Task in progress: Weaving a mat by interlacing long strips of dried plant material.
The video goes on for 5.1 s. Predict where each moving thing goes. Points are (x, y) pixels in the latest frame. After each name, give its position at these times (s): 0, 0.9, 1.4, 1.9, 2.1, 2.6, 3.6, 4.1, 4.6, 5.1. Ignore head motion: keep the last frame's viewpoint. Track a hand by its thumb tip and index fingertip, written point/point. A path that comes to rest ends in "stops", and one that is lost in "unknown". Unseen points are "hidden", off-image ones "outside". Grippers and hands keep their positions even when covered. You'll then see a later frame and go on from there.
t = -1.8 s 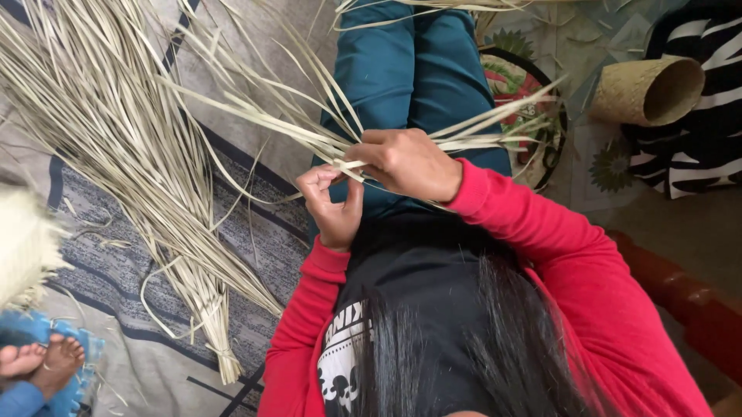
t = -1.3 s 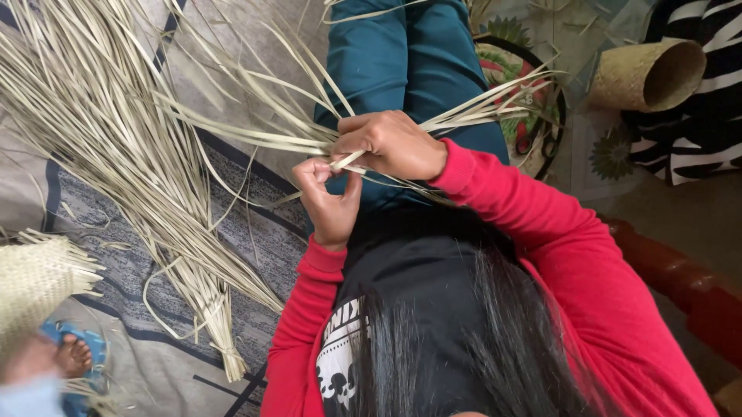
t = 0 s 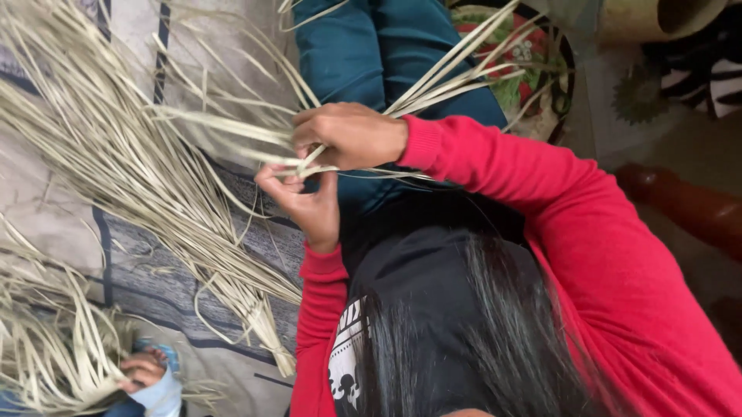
partly woven bunch of dried plant strips: (304, 155) (320, 149) (333, 158) (339, 157) (346, 152) (300, 153) (306, 159) (312, 154) (349, 182) (336, 150)
left hand: (330, 157)/(287, 160) (319, 163)/(271, 134) (345, 176)/(254, 147) (331, 158)/(265, 148) (329, 154)/(284, 134) (214, 150)/(228, 142) (293, 173)/(290, 165) (284, 182)/(230, 173) (322, 167)/(325, 169) (176, 129)/(186, 74)
right hand: (314, 158)/(307, 154) (329, 167)/(338, 157) (331, 200)/(342, 182) (465, 40)/(496, 9) (364, 159)/(373, 137) (384, 183)/(374, 116) (386, 165)/(354, 140) (401, 141)/(354, 121) (418, 152)/(369, 140) (425, 153)/(396, 126)

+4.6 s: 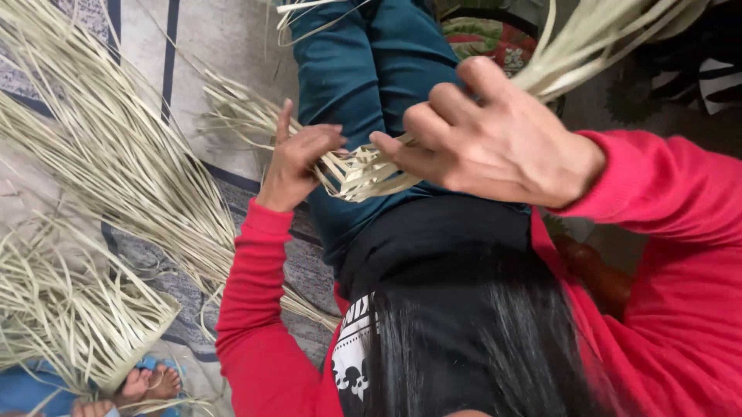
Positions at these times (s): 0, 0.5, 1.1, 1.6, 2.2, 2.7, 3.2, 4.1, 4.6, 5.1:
partly woven bunch of dried plant strips: (357, 171) (346, 145) (350, 140) (347, 154) (330, 139) (341, 135) (345, 140) (337, 147) (340, 150) (344, 153)
left hand: (332, 160)/(334, 162) (194, 125)/(206, 72) (333, 159)/(335, 149) (340, 169)/(330, 164) (317, 157)/(322, 165) (331, 137)/(315, 120) (341, 149)/(311, 139) (346, 151)/(331, 148) (343, 154)/(338, 155) (335, 149)/(331, 148)
right hand: (423, 137)/(377, 125) (431, 147)/(404, 120) (367, 180)/(362, 120) (370, 158)/(343, 127) (429, 127)/(398, 98) (369, 171)/(361, 136) (362, 151)/(340, 115) (351, 165)/(334, 138) (350, 166)/(334, 138) (363, 178)/(350, 120)

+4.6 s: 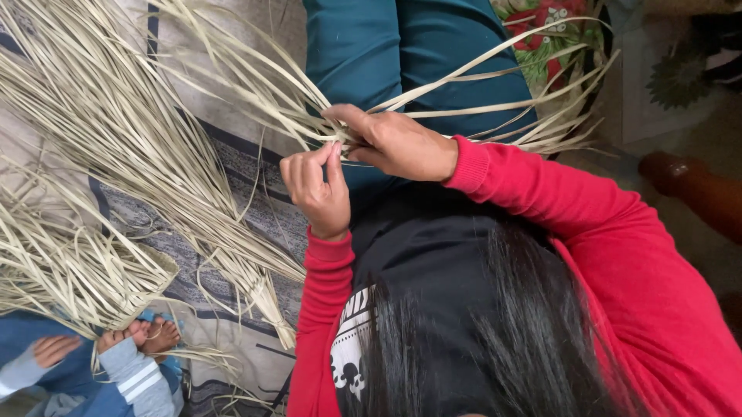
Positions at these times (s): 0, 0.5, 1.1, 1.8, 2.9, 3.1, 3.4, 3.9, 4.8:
partly woven bunch of dried plant strips: (339, 137) (344, 140) (324, 123) (313, 125) (314, 132) (306, 128) (301, 123) (313, 112) (314, 110)
left hand: (343, 142)/(337, 143) (333, 137)/(328, 136) (334, 142)/(307, 132) (323, 112)/(319, 121) (144, 114)/(131, 95) (147, 136)/(166, 93) (276, 139)/(283, 115) (309, 122)/(299, 104) (333, 141)/(320, 101)
right hand: (351, 154)/(332, 123) (365, 166)/(350, 102) (365, 117)/(376, 126) (408, 158)/(396, 147) (407, 139)/(397, 120) (403, 138)/(394, 116) (404, 139)/(372, 88) (339, 97)/(342, 94) (301, 88)/(293, 88)

